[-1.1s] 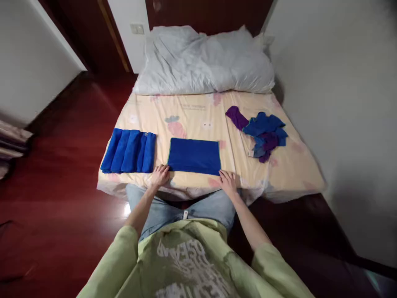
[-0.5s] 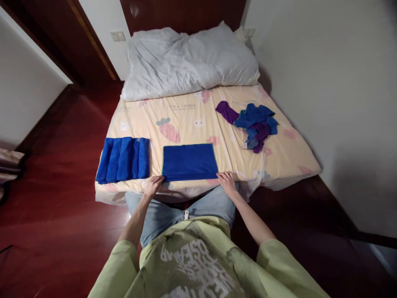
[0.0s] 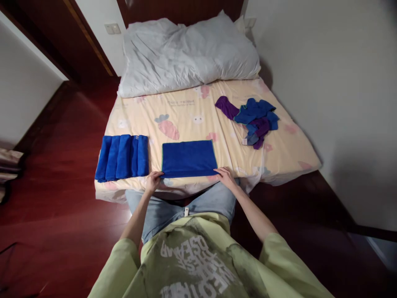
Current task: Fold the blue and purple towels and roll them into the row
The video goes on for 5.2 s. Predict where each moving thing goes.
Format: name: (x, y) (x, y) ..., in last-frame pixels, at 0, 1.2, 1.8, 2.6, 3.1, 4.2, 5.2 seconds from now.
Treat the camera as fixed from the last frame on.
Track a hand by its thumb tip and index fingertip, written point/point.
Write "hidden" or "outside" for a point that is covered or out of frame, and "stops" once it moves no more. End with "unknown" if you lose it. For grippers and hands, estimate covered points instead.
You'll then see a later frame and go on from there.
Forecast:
left hand: (159, 177)/(164, 174) (162, 170)/(161, 172) (163, 175)/(166, 172) (161, 179)/(166, 176) (162, 175)/(162, 173) (161, 168)/(161, 170) (164, 175)/(168, 169)
right hand: (219, 174)/(212, 170) (215, 165)/(218, 168) (216, 167)/(214, 167) (219, 176)/(212, 172) (218, 171)/(216, 170) (215, 166)/(217, 168) (216, 170)/(210, 165)

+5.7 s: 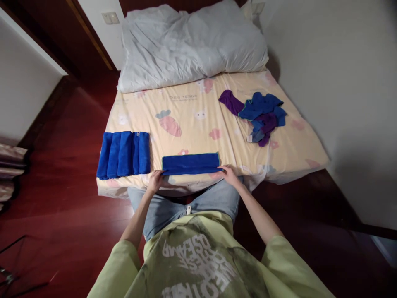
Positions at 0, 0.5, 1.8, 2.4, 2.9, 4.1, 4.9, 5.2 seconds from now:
blue towel with green trim: (191, 164) (190, 163) (190, 162) (189, 160) (191, 160) (148, 155) (136, 154) (135, 152)
left hand: (162, 175)/(165, 171) (161, 166)/(161, 165) (163, 171)/(167, 165) (160, 159)/(162, 157) (165, 166)/(169, 159) (145, 189)/(151, 185) (138, 182)/(143, 176) (150, 189)/(152, 185)
right hand: (220, 171)/(216, 168) (218, 163)/(218, 163) (219, 166)/(212, 163) (216, 157)/(216, 159) (216, 160)/(212, 158) (154, 126)/(150, 126) (136, 131)/(133, 133) (160, 140)/(156, 136)

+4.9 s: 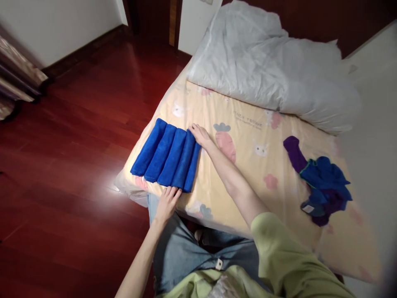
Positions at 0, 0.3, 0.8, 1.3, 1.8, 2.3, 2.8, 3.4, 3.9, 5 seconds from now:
blue towel with green trim: (325, 175) (325, 175) (325, 175) (325, 175) (325, 175) (325, 170) (310, 184) (274, 204) (267, 214) (248, 260)
left hand: (175, 196)/(182, 191) (193, 220)/(197, 216) (247, 225)/(247, 224) (248, 212)/(245, 211) (246, 213)/(244, 211) (247, 214)/(245, 212) (247, 214)/(244, 213) (252, 217)/(247, 216) (226, 287)/(221, 265) outside
right hand: (194, 132)/(187, 130) (221, 160)/(218, 152) (276, 220)/(271, 213) (292, 211)/(289, 206) (316, 187)/(318, 186) (326, 184)/(324, 186) (283, 218)/(279, 221) (343, 270)/(331, 265) (270, 278)/(259, 255) (278, 274)/(285, 281)

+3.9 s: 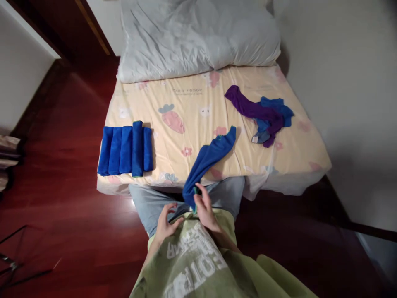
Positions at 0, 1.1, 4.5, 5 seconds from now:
blue towel with green trim: (208, 160) (187, 194) (206, 155) (202, 157)
left hand: (181, 216)/(178, 206) (139, 231)/(140, 232) (145, 119)/(144, 122) (158, 127)/(157, 128)
right hand: (196, 196)/(193, 187) (208, 192)/(207, 193) (278, 122)/(276, 122) (244, 127)/(242, 129)

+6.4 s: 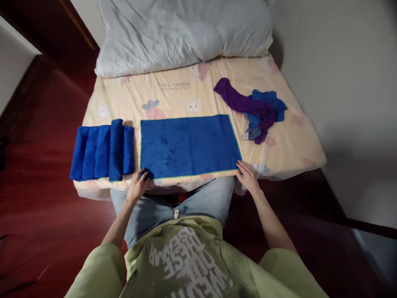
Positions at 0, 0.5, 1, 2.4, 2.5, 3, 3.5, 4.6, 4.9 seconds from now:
blue towel with green trim: (189, 147) (188, 147) (188, 147) (186, 146) (186, 146) (186, 146) (188, 144) (191, 139) (187, 137)
left hand: (149, 179)/(150, 171) (140, 181)/(144, 180) (140, 183)/(144, 180) (163, 131)/(157, 124) (160, 128)/(153, 122) (162, 136)/(156, 131) (196, 180)/(195, 180) (192, 169)/(189, 176) (174, 174)/(172, 174)
right hand: (238, 171)/(234, 163) (242, 171)/(236, 166) (244, 172)/(237, 169) (208, 125)/(211, 119) (213, 121)/(217, 115) (215, 116)/(218, 110) (189, 118)/(189, 118) (188, 112)/(188, 109) (197, 93)/(198, 90)

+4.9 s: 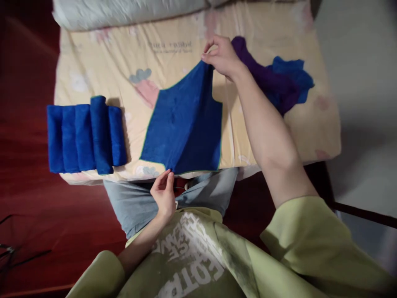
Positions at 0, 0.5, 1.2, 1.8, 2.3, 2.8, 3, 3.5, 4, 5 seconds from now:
blue towel with green trim: (188, 124) (162, 92) (162, 73) (190, 147) (185, 47) (179, 132) (179, 134) (181, 145) stops
left hand: (172, 172)/(169, 171) outside unknown
right hand: (202, 58)/(204, 52) outside unknown

